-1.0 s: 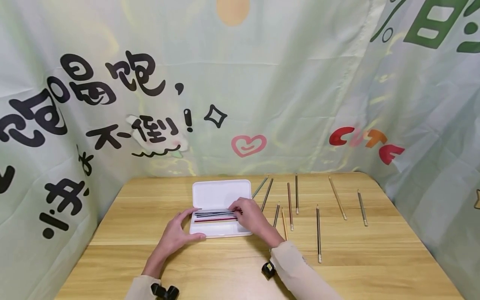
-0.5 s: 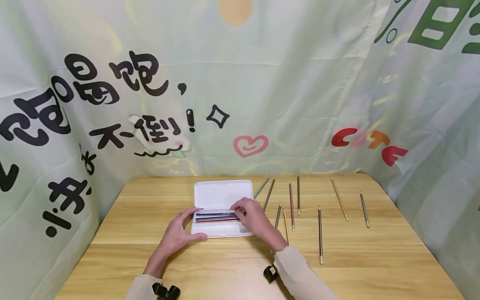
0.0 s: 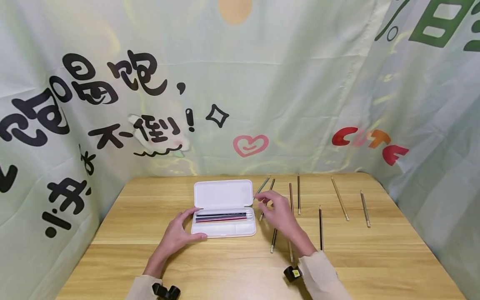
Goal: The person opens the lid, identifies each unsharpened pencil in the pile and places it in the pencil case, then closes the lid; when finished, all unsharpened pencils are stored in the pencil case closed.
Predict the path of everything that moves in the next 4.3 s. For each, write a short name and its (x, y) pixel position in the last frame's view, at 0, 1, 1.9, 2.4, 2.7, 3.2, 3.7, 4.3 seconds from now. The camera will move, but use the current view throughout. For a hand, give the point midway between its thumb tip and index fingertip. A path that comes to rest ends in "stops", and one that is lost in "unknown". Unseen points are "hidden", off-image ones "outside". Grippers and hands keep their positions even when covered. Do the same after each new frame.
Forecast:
red pencil: (292, 204) (292, 207) (287, 194) (270, 194) (259, 202) (245, 212) (225, 214) (223, 216)
right hand: (261, 202) (294, 205) (295, 203) (282, 201) (273, 206) (258, 212) (242, 212) (239, 211)

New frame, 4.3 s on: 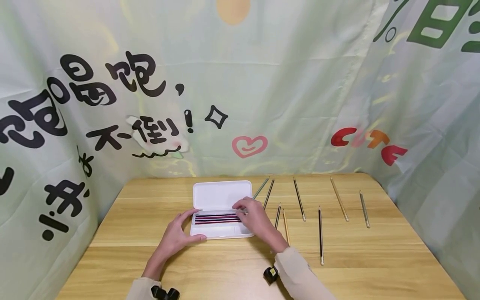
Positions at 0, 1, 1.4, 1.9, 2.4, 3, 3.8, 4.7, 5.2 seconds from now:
dark striped pencil: (267, 198) (266, 200) (272, 199) (272, 192) (267, 187) (247, 203) (226, 212) stops
black striped pencil with eraser: (277, 223) (277, 223) (275, 233) (285, 234) stops
right hand: (238, 212) (270, 194) (275, 199) (277, 195) (274, 193) (260, 207) (243, 213) (250, 196) (258, 191)

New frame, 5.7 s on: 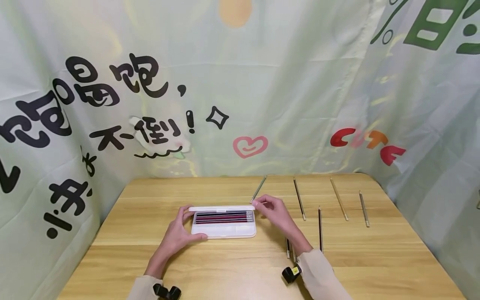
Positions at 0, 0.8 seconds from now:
right hand: (257, 205) (252, 219)

